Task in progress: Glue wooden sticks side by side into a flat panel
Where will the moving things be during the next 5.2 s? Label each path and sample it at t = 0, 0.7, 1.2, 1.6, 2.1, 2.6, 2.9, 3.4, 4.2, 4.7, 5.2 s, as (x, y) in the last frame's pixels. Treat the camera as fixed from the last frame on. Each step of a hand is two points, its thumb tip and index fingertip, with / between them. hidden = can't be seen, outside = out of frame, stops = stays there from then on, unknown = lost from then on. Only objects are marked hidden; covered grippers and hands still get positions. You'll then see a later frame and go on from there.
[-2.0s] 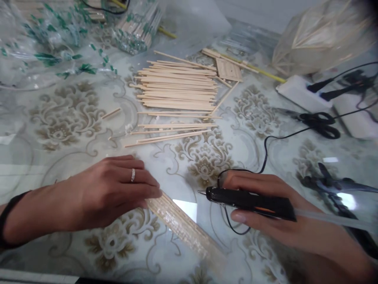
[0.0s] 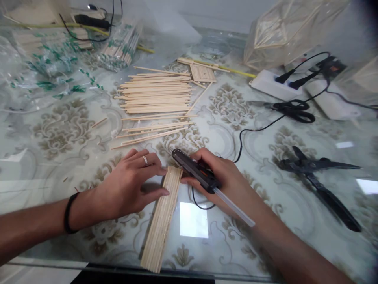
flat panel of wooden sticks: (163, 217) (160, 213) (159, 215) stops
black hot glue gun: (196, 171) (200, 168) (199, 166) (209, 159) (211, 193) (205, 196) (204, 196) (204, 195) (203, 190) (202, 186) (201, 185)
left hand: (167, 189)/(167, 177) (167, 186)/(171, 176) (156, 183)/(180, 187) (160, 187)/(175, 186) (162, 186)/(167, 188) (158, 188)/(168, 184) (159, 186)/(169, 183) (158, 187)/(168, 183) (157, 186)/(169, 179) (157, 187)/(170, 173) (157, 190)/(171, 172)
right hand: (181, 177)/(194, 173) (181, 174)/(191, 170) (182, 173)/(189, 168) (183, 167)/(190, 166) (187, 198)/(204, 198) (182, 198)/(205, 200) (181, 198)/(202, 201) (181, 196)/(199, 200) (182, 188)/(203, 197) (181, 187)/(198, 195) (180, 184)/(196, 192)

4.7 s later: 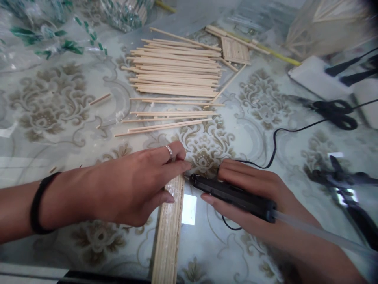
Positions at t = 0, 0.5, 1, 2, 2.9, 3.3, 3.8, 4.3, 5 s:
flat panel of wooden sticks: (169, 228) (169, 227) (170, 227) (171, 227) (171, 225) (174, 225) (182, 224) (192, 211) (190, 208)
black hot glue gun: (233, 196) (231, 196) (230, 195) (230, 195) (233, 203) (243, 211) (269, 215) (257, 143) (262, 144)
left hand: (170, 190)/(189, 175) (170, 194)/(189, 172) (171, 193)/(188, 173) (170, 194)/(187, 172) (171, 193)/(188, 175) (170, 192)/(187, 173) (170, 188)/(186, 165) (170, 182)/(174, 158) (172, 184)/(167, 163)
right hand: (201, 194)/(225, 206) (201, 190)/(222, 202) (199, 189)/(222, 201) (201, 190)/(225, 204) (202, 198)/(233, 213) (211, 223)/(241, 221) (238, 223)/(262, 222) (250, 149)/(260, 137) (198, 210)/(208, 215)

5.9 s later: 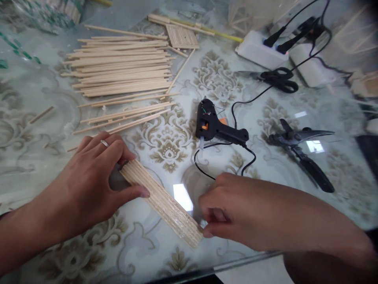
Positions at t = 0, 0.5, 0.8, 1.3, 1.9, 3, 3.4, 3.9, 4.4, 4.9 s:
right hand: (208, 229)/(221, 238) (204, 222)/(220, 236) (204, 224)/(218, 234) (198, 221)/(217, 229) (200, 217)/(211, 227) (202, 212)/(158, 183) (201, 212)/(159, 183) (202, 215)/(158, 183) (195, 216)/(156, 182) (197, 210)/(159, 185)

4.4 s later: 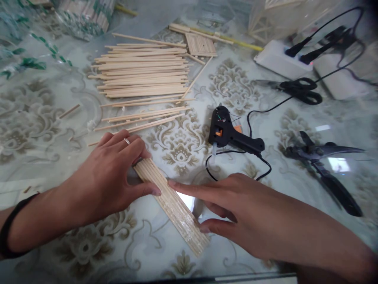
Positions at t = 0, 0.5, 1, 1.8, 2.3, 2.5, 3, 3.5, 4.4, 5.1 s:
right hand: (204, 220)/(167, 182) (206, 215)/(169, 186) (206, 215)/(168, 193) (202, 213)/(170, 189) (204, 211)/(195, 204) (203, 207)/(201, 208) (198, 205)/(202, 201) (204, 210)/(213, 220) (201, 208)/(223, 216) (204, 202)/(212, 217)

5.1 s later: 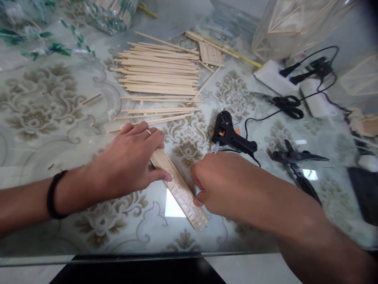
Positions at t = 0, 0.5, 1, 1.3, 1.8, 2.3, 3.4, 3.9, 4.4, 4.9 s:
flat panel of wooden sticks: (179, 188) (179, 188) (180, 189) (179, 190) (178, 189) (179, 188) (180, 184) (183, 184) (186, 184) (190, 177)
left hand: (162, 174)/(157, 152) (162, 173)/(157, 152) (163, 172)/(157, 152) (163, 172)/(156, 153) (163, 172)/(156, 153) (166, 173)/(156, 153) (164, 169)/(155, 153) (171, 174)/(158, 150) (163, 169)/(154, 150) (167, 152)/(160, 142)

